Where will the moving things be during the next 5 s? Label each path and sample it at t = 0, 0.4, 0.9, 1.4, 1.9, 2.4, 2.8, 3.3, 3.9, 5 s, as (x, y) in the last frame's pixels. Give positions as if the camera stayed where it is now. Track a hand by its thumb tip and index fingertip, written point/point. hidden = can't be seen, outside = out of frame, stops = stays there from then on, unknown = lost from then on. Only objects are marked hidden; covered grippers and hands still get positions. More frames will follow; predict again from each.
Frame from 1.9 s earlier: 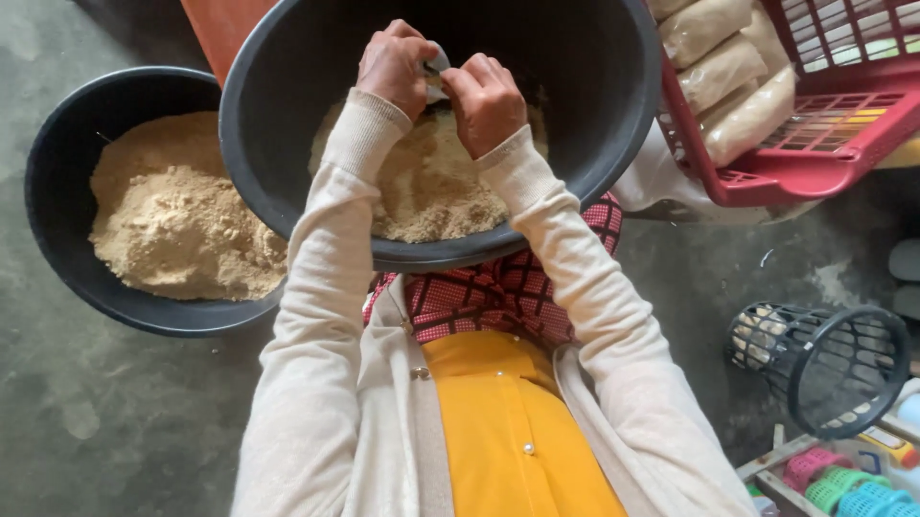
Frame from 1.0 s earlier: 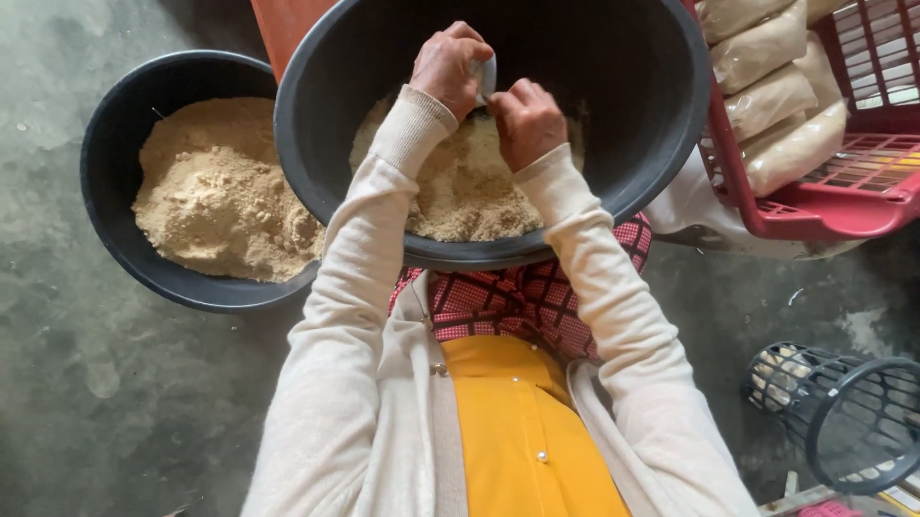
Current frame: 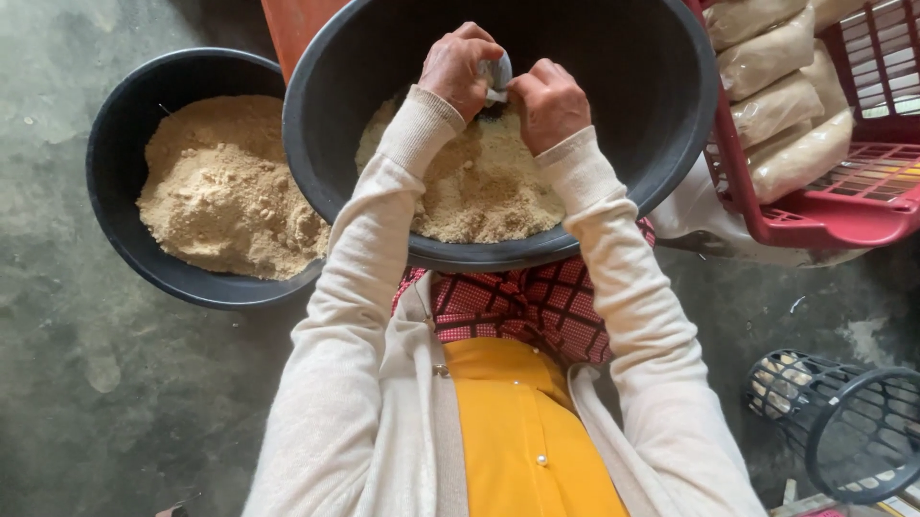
metal spoon: (500, 93) (496, 91) (504, 88) (507, 76) (505, 93) (528, 82) (591, 134) (558, 195) (577, 132) (501, 99)
left hand: (477, 73)/(503, 60) (472, 75)/(500, 60) (475, 75)/(501, 62) (475, 72)/(504, 59) (474, 76)/(502, 61) (494, 87)/(501, 72) (477, 79)/(500, 61) (478, 79)/(507, 64) (475, 80)/(508, 64) (473, 73)/(503, 49)
right hand: (512, 87)/(516, 86) (504, 93)/(505, 92) (521, 90)/(516, 82) (536, 78)/(523, 68) (530, 87)/(515, 82) (545, 91)/(544, 91) (624, 131)/(626, 134) (577, 181)/(575, 183) (633, 117)/(627, 120) (509, 104)/(507, 96)

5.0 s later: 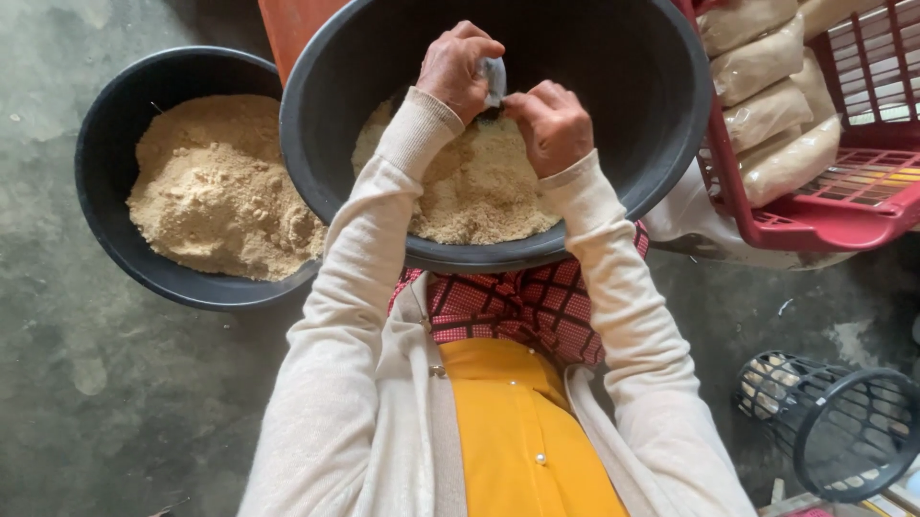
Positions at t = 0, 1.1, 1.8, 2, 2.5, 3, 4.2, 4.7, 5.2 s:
small clear plastic bag of powder: (492, 80) (499, 100) (509, 100) (509, 100) (509, 100) (494, 102) (483, 72) stops
metal spoon: (500, 101) hidden hidden hidden hidden hidden (504, 84) (557, 141) (563, 107)
large black basin with a thin layer of powder: (496, 111) (520, 124) (516, 117) (508, 124) (491, 110) stops
left hand: (471, 73)/(502, 50) (469, 142)/(495, 89) (484, 228)/(475, 222) (486, 225)/(477, 221) (503, 165)/(472, 131) (485, 96)/(483, 86) (465, 66)/(470, 48) (459, 70)/(472, 63) (463, 74)/(482, 63)
right hand: (508, 105)/(507, 98) (578, 243)/(578, 237) (606, 251)/(597, 238) (610, 251)/(601, 237) (609, 234)/(615, 218) (516, 127)/(516, 112) (528, 82)/(525, 85) (594, 121)/(590, 130) (586, 103)/(580, 105)

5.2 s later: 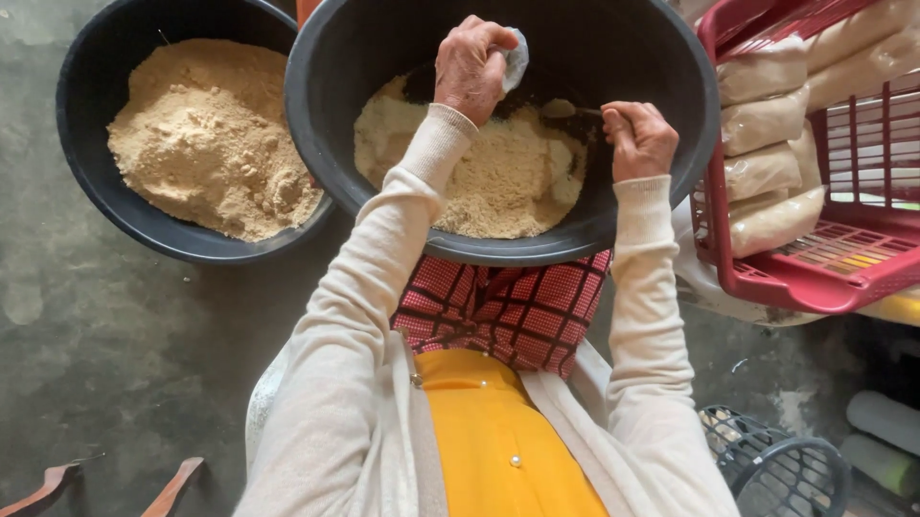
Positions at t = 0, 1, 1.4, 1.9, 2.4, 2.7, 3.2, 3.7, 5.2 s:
metal spoon: (585, 111) (502, 186) (501, 193) (557, 138) (565, 100) (542, 137) (547, 163) (576, 73) (516, 86)
right hand: (608, 111)/(602, 112) (532, 189)/(531, 186) (530, 200)/(528, 196) (599, 150)/(590, 149) (620, 109)/(608, 111) (579, 131)/(573, 131) (597, 145)/(588, 147) (627, 61)/(618, 68) (527, 84)/(524, 86)

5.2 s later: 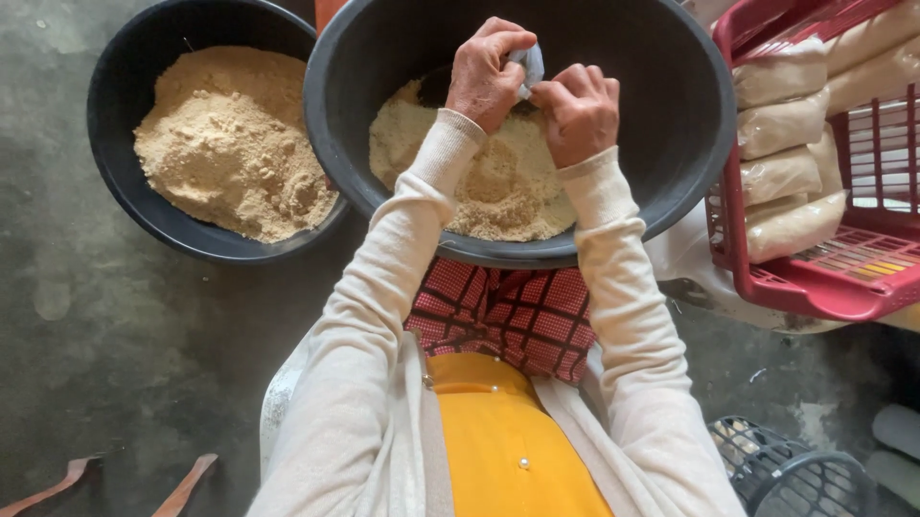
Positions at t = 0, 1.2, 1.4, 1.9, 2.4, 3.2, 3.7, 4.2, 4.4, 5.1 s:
small clear plastic bag of powder: (528, 69) (531, 72) (530, 74) (530, 78) (527, 76) (537, 79) (516, 36) (509, 11) (494, 7) (488, 39)
left hand: (508, 67)/(536, 44) (508, 68)/(538, 43) (511, 70)/(539, 43) (519, 65)/(541, 52) (518, 58)/(536, 45) (521, 71)/(543, 54) (533, 68)/(548, 47) (526, 37)/(545, 18) (518, 30)/(534, 11) (504, 61)/(516, 39)
right hand: (541, 89)/(538, 91) (540, 87)/(542, 92) (551, 87)/(556, 88) (538, 96)/(539, 96) (606, 160)/(625, 135) (540, 101)/(535, 87) (544, 91)/(536, 72) (553, 44)/(547, 39) (546, 43)/(539, 37) (533, 78)/(524, 68)

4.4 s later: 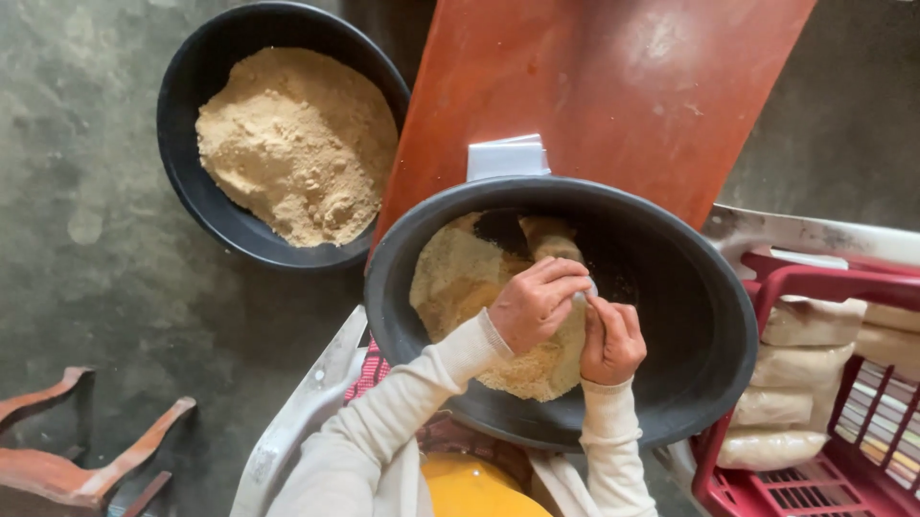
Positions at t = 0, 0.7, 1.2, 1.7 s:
small clear plastic bag of powder: (558, 253) (544, 266) (560, 309) (549, 312)
left hand: (570, 292)/(590, 288) (552, 281)/(569, 276) (548, 280)/(570, 284) (538, 287)/(558, 296)
right hand: (593, 304)/(588, 296) (570, 324)/(565, 313) (579, 348)/(577, 339) (568, 335)/(564, 327)

